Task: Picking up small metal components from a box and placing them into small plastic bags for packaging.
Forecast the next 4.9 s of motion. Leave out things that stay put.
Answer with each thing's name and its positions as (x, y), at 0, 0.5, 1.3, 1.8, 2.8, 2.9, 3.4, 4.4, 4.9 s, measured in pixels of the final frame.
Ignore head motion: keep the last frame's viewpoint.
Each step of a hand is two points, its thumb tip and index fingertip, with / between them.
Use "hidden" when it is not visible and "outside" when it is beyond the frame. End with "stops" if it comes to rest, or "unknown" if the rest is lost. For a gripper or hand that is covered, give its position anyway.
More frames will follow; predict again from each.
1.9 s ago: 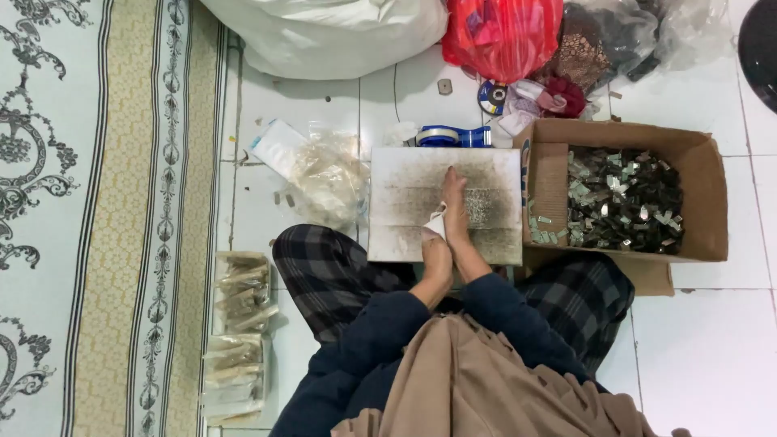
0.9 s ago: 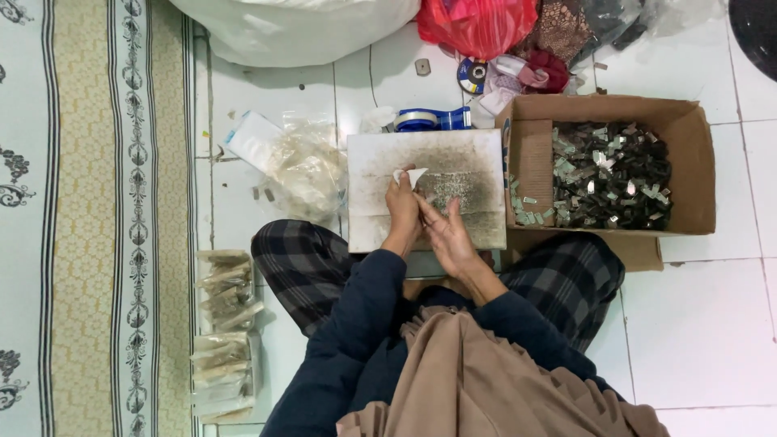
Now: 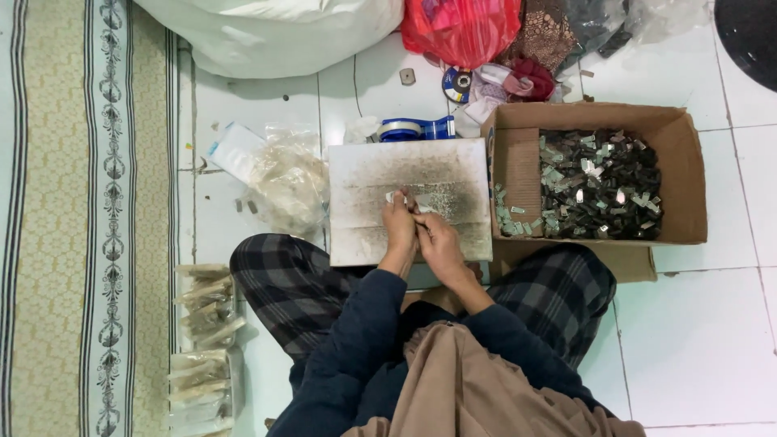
small white wiping cloth: (396, 197) (318, 92) (350, 107) stops
left hand: (398, 191)/(408, 189) (308, 76)/(311, 66) (509, 136)/(527, 124) (494, 167)/(497, 148) (500, 218)/(500, 208) (498, 212)/(498, 206) (505, 203)/(504, 204) (547, 187)/(552, 180) (549, 200)/(553, 185)
right hand: (415, 225)/(410, 217) (448, 245)/(440, 238) (548, 191)/(544, 182) (523, 213)/(529, 212) (527, 219)/(523, 222) (528, 221)/(525, 225) (528, 215)/(526, 218) (561, 194)/(560, 186) (558, 195)/(556, 187)

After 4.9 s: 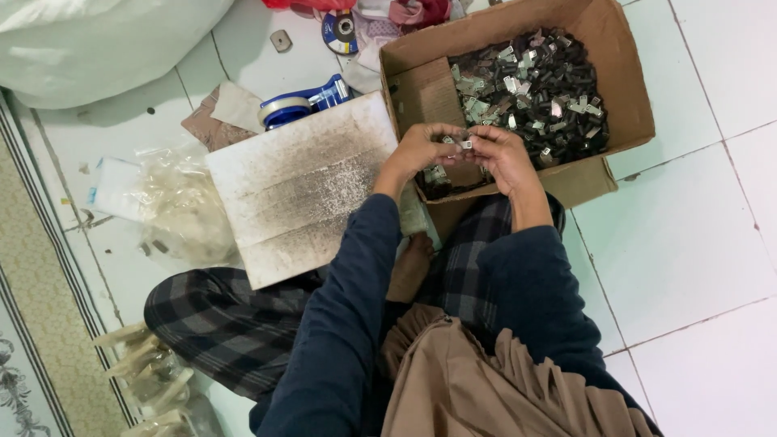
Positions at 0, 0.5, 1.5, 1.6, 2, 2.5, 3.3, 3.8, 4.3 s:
bunch of small metal plates: (459, 146) (460, 143) (403, 156) (376, 167) (317, 184) (310, 192) stops
left hand: (460, 150)/(463, 131) (459, 141)/(459, 125) (387, 160)/(393, 141) (353, 174)/(360, 153) (282, 193)/(292, 174) (335, 160)/(339, 140) (434, 168)/(434, 168) (434, 171)/(435, 176) (435, 157)/(436, 154)
right hand: (469, 140)/(467, 132) (477, 130)/(475, 122) (428, 152)/(424, 141) (392, 164)/(389, 151) (320, 181)/(307, 174) (435, 129)/(427, 120) (455, 173)/(457, 174) (452, 179)/(457, 178) (454, 158)/(455, 161)

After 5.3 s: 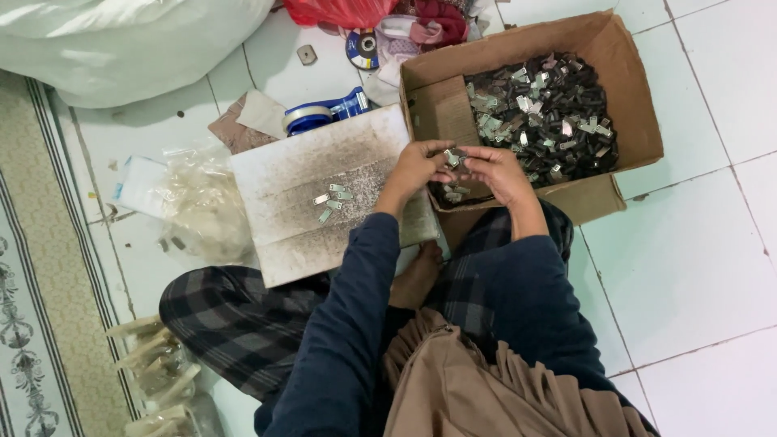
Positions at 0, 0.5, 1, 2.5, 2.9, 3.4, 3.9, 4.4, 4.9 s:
bunch of small metal plates: (453, 159) (455, 164) (455, 161) (347, 178) (345, 191) stops
left hand: (447, 157)/(452, 145) (449, 154)/(450, 146) (450, 157)/(450, 151) (340, 180)/(342, 165) (458, 181)/(460, 182) (452, 187)/(451, 190) (451, 189)/(451, 193) (451, 189)/(451, 194) (450, 179)/(451, 183)
right hand: (464, 164)/(460, 149) (466, 166)/(460, 148) (470, 161)/(467, 143) (385, 171)/(370, 164) (473, 169)/(469, 161) (463, 186)/(462, 187) (468, 188)/(467, 191) (469, 185)/(464, 194) (480, 173)/(473, 172)

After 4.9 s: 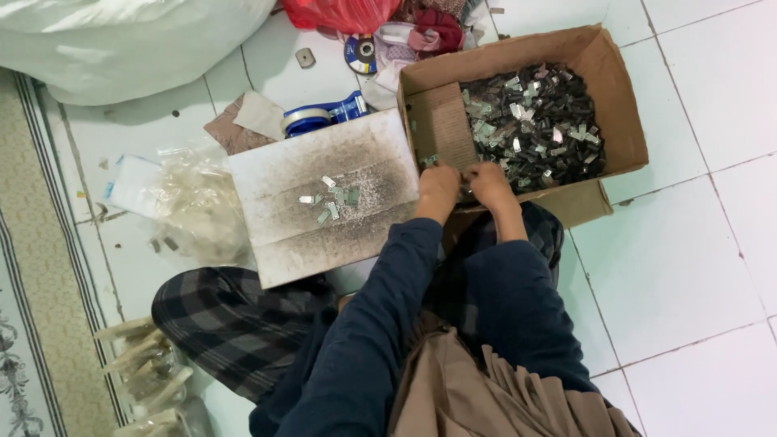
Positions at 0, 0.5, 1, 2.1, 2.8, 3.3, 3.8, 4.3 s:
bunch of small metal plates: (465, 185) (469, 156) (452, 155) (324, 186) stops
left hand: (445, 182)/(445, 186) (465, 157)/(463, 156) (444, 153)/(446, 156) (442, 184)/(444, 178) (440, 183)/(441, 186) (438, 184)/(441, 191) (452, 158)/(449, 146) (452, 152)/(456, 138)
right hand: (473, 177)/(466, 176) (476, 153)/(475, 146) (457, 152)/(458, 143) (454, 169)/(453, 162) (458, 184)/(456, 189) (456, 182)/(456, 190) (460, 156)/(460, 149) (465, 153)/(463, 135)

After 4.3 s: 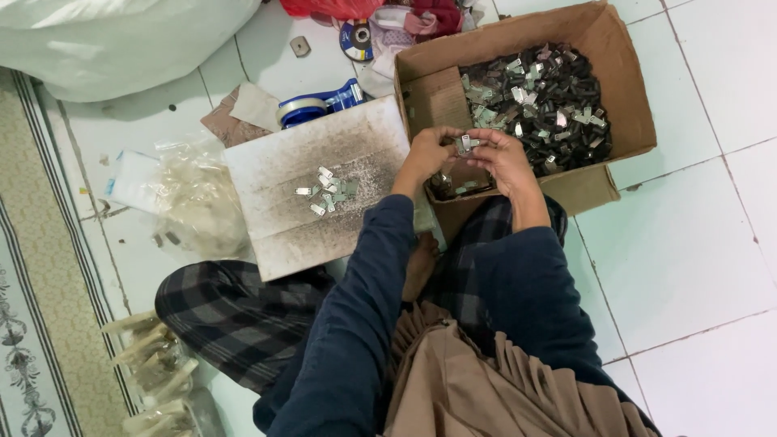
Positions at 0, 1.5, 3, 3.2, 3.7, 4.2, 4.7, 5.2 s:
bunch of small metal plates: (465, 144) (459, 136) (316, 202) hidden hidden hidden hidden hidden
small clear plastic bag: hidden hidden hidden hidden hidden (169, 239) (63, 248) (144, 221)
left hand: (458, 148)/(461, 133) (454, 128)/(455, 122) (315, 207)/(307, 194) (279, 214)/(278, 200) (187, 235)/(162, 222) (162, 238)/(164, 236) (40, 248)/(43, 247) (113, 214)/(118, 214)
right hand: (471, 149)/(468, 131) (441, 157)/(444, 155) (328, 195)/(319, 189) (280, 211)/(270, 203) (243, 239)/(236, 240) (247, 242)/(239, 243) (249, 239)/(240, 242) (223, 245)/(201, 207)

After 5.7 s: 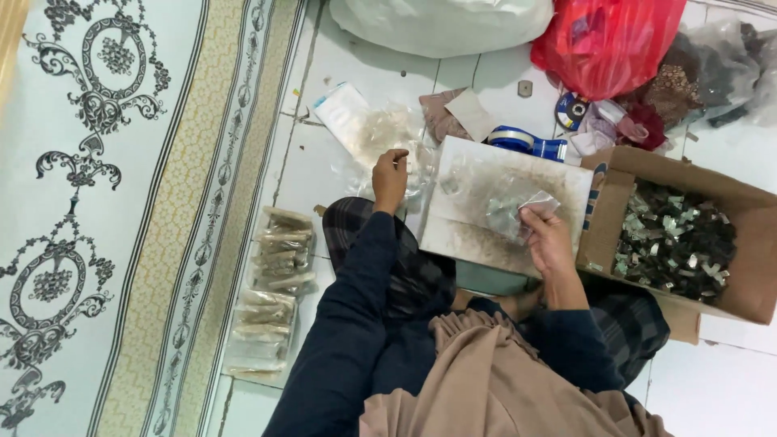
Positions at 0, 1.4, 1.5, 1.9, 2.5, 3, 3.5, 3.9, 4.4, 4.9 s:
small clear plastic bag: (523, 211) (507, 179) (505, 182) (497, 200) (518, 202) (514, 201) (493, 219) (500, 195) (503, 191) (510, 193)
small metal plate: hidden hidden hidden hidden hidden hidden hidden hidden (500, 213) (543, 195)
left hand: (402, 158)/(406, 153) (495, 228)/(492, 228) (492, 213)/(488, 211) (484, 189)/(487, 176) (511, 204)/(506, 201) (506, 203)/(498, 202) (503, 200)/(499, 199) (481, 186)/(492, 177) (493, 183)/(510, 181) (498, 181)/(513, 179)
right hand: (523, 211)/(524, 209) (516, 170)/(522, 159) (514, 178)/(520, 167) (514, 204)/(508, 193) (507, 209)/(509, 203) (523, 209)/(520, 205) (497, 212)/(502, 209) (525, 186)/(526, 183) (500, 215)/(496, 213) (535, 200)/(546, 185)

